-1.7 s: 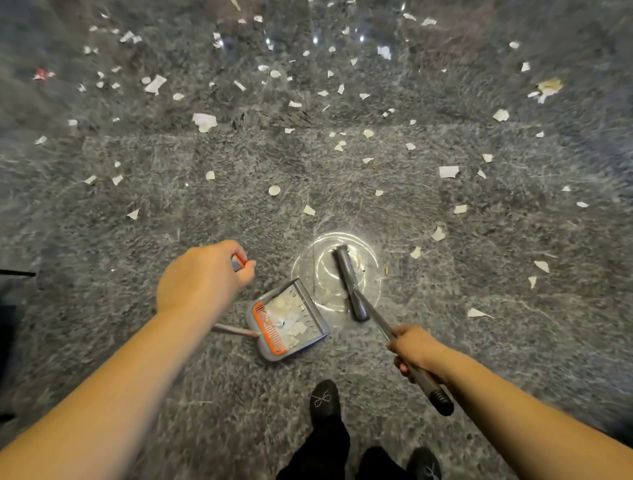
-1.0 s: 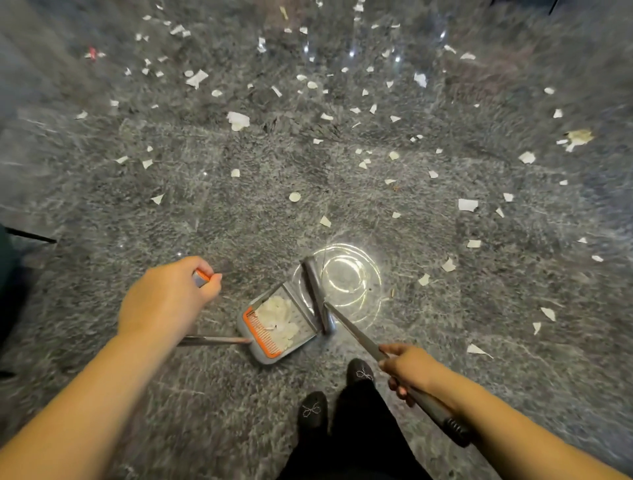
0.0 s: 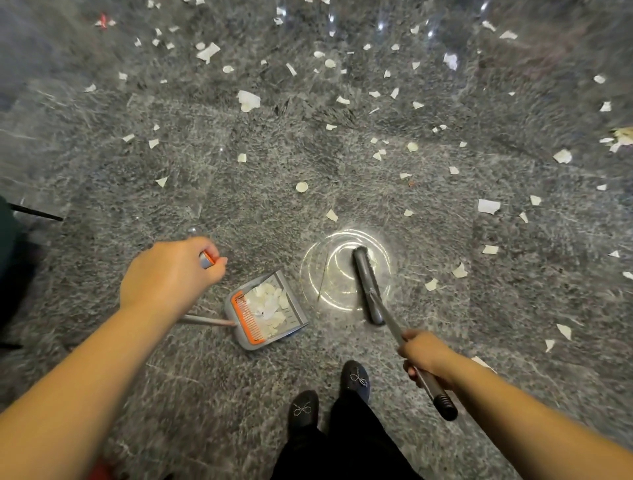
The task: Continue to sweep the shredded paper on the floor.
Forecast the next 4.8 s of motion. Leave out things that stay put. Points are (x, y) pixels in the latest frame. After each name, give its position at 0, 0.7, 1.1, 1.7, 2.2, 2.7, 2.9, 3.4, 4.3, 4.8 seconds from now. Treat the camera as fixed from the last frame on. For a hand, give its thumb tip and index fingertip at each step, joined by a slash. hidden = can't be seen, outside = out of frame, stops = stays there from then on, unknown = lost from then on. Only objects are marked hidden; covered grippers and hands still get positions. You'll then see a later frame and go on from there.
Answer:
grey long-handled dustpan with orange comb: (264, 312) (228, 339) (273, 357) (515, 389) outside outside outside outside outside outside
grey broom: (384, 313) (293, 346) (364, 355) (570, 421) outside outside outside outside outside outside
pile of shredded paper: (267, 307) (234, 337) (274, 351) (519, 387) outside outside outside outside outside outside
left hand: (225, 257)/(211, 265) (203, 287)/(189, 295) (238, 279)/(219, 289) (501, 316)/(484, 310) outside outside outside outside outside outside
right hand: (405, 351)/(395, 345) (335, 395)/(321, 371) (393, 424)/(386, 398) outside/(578, 469) outside outside outside outside outside outside

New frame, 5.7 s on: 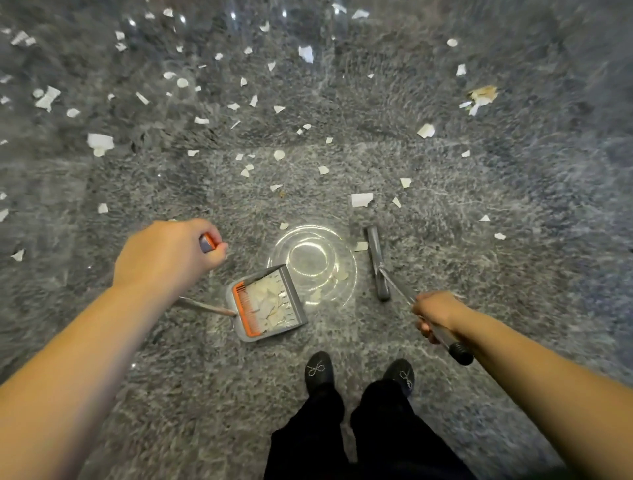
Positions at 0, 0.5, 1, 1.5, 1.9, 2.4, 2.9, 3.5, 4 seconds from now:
grey long-handled dustpan with orange comb: (266, 304) (236, 302) (273, 286) (387, 191) (422, 138) (407, 107) (380, 94) (412, 88) (464, 92)
grey broom: (394, 282) (298, 311) (337, 284) (461, 219) (516, 160) (484, 129) (412, 137) (454, 123) (494, 134)
pile of shredded paper: (268, 302) (241, 300) (273, 282) (386, 189) (421, 137) (407, 107) (380, 94) (413, 87) (465, 93)
rectangular white paper scrap: (362, 200) (362, 200) (362, 200) (362, 200) (362, 200) (362, 200) (349, 205) hidden hidden
left hand: (227, 245)/(213, 249) (204, 245)/(194, 248) (215, 228)/(201, 238) (344, 130)/(333, 139) (395, 65)/(387, 70) (377, 40)/(368, 42) (350, 33)/(340, 39) (379, 36)/(371, 41) (438, 40)/(431, 43)
right hand: (417, 312)/(413, 311) (334, 340)/(326, 333) (376, 321)/(365, 310) (491, 254)/(478, 251) (551, 187)/(533, 185) (511, 150)/(498, 154) (441, 156)/(430, 158) (483, 150)/(470, 143) (515, 155)/(503, 155)

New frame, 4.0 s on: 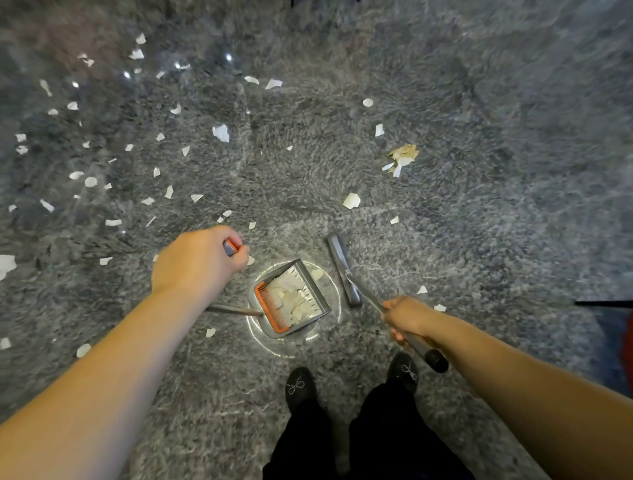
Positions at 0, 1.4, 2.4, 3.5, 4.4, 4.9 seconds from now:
grey long-handled dustpan with orange comb: (290, 298) (511, 280) (490, 241) (388, 93) (382, 65) (361, 86)
grey broom: (363, 290) (554, 312) (516, 261) (477, 114) (453, 86) (400, 127)
pile of shredded paper: (291, 299) (514, 281) (491, 242) (389, 91) (383, 65) (361, 85)
crumpled yellow and white paper: (403, 157) (403, 157) (403, 157) (403, 157) (396, 160) (345, 195)
left hand: (248, 242)/(238, 250) (500, 227)/(486, 225) (446, 189)/(434, 191) (360, 40)/(352, 43) (344, 36)/(334, 39) (334, 55)/(324, 59)
right hand: (386, 319)/(376, 314) (584, 368)/(571, 351) (555, 304)/(540, 288) (500, 136)/(492, 134) (472, 89)/(468, 100) (425, 145)/(417, 149)

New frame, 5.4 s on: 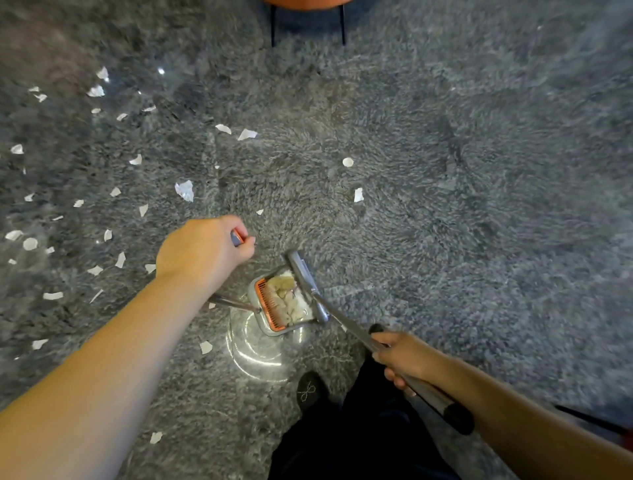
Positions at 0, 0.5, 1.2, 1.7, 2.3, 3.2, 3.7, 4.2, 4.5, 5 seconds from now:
grey long-handled dustpan with orange comb: (283, 301) (294, 318) (307, 305) (345, 184) (365, 91) (337, 70) (338, 71) (340, 74) (340, 73) (361, 24)
grey broom: (334, 313) (379, 325) (355, 297) (407, 205) (426, 118) (367, 124) (384, 108) (363, 111) (355, 112) (395, 70)
pile of shredded paper: (289, 303) (295, 320) (310, 307) (346, 183) (366, 91) (341, 69) (337, 73) (340, 74) (341, 73) (362, 23)
crumpled yellow and white paper: (284, 284) (293, 296) (300, 290) (308, 217) (314, 174) (309, 173) (311, 173) (312, 174) (310, 175) (323, 148)
round white paper scrap: (348, 162) (348, 162) (348, 162) (348, 162) (348, 162) (339, 129) (349, 56) (349, 56) hidden hidden
left hand: (253, 236)/(242, 240) (274, 277)/(263, 282) (269, 247)/(256, 251) (303, 138)/(292, 146) (335, 44)/(326, 48) (326, 18)/(316, 25) (327, 25)/(315, 31) (330, 25)/(320, 31) (330, 25)/(320, 29) outside
right hand: (376, 353)/(367, 337) (395, 362)/(391, 356) (381, 332)/(373, 319) (427, 233)/(423, 224) (445, 137)/(436, 138) (395, 132)/(389, 135) (408, 123)/(399, 125) (380, 125)/(375, 126) (386, 125)/(379, 126) (422, 87)/(414, 89)

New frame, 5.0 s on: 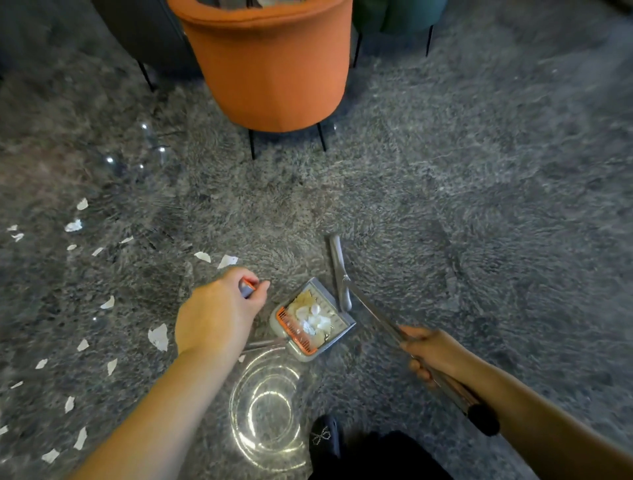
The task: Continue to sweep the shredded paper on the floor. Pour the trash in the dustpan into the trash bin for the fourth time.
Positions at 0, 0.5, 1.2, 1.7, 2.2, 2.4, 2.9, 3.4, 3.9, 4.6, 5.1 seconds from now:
grey long-handled dustpan with orange comb: (312, 320) (425, 162) (526, 6) outside outside outside outside outside outside outside outside
grey broom: (368, 305) (449, 197) (533, 50) outside outside outside outside outside outside outside outside
pile of shredded paper: (313, 317) (404, 181) (498, 45) outside outside outside outside outside outside outside outside
crumpled yellow and white paper: (304, 301) (420, 145) outside outside outside outside outside outside outside outside outside
left hand: (266, 279)/(255, 286) (385, 123)/(372, 129) outside outside outside outside outside outside outside outside outside
right hand: (402, 343)/(394, 328) (478, 228)/(465, 220) (553, 79)/(544, 69) (576, 18)/(572, 7) outside outside outside outside outside outside outside

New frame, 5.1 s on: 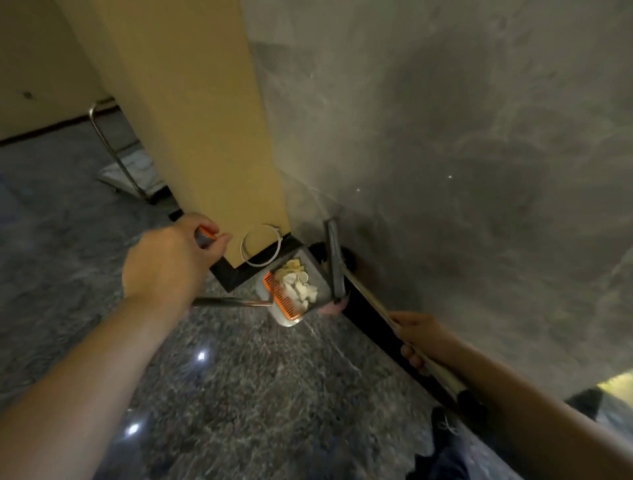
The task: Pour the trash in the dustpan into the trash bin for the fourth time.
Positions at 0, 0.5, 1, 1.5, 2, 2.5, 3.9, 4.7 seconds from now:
grey long-handled dustpan with orange comb: (295, 287) (366, 184) (393, 166) (400, 163) (395, 165) (397, 164) (387, 153) (350, 181)
grey broom: (365, 294) (392, 203) (402, 199) (413, 196) (418, 190) (421, 188) (417, 189) (390, 190)
pile of shredded paper: (297, 286) (313, 249) (323, 246) (327, 245) (326, 249) (330, 249) (340, 260) (340, 260)
crumpled yellow and white paper: (293, 267) (364, 171) (395, 155) (407, 156) (410, 165) hidden hidden hidden
left hand: (230, 234)/(213, 232) (329, 152)/(315, 147) (371, 136)/(360, 127) (394, 138)/(383, 130) (388, 134)/(377, 126) (390, 132)/(379, 125) (375, 100)/(362, 89) (316, 116)/(299, 110)
right hand: (396, 327)/(387, 312) (422, 217)/(408, 214) (427, 215)/(417, 212) (433, 212)/(425, 209) (432, 206)/(433, 201) (433, 204)/(435, 199) (434, 204)/(430, 203) (414, 209)/(402, 208)

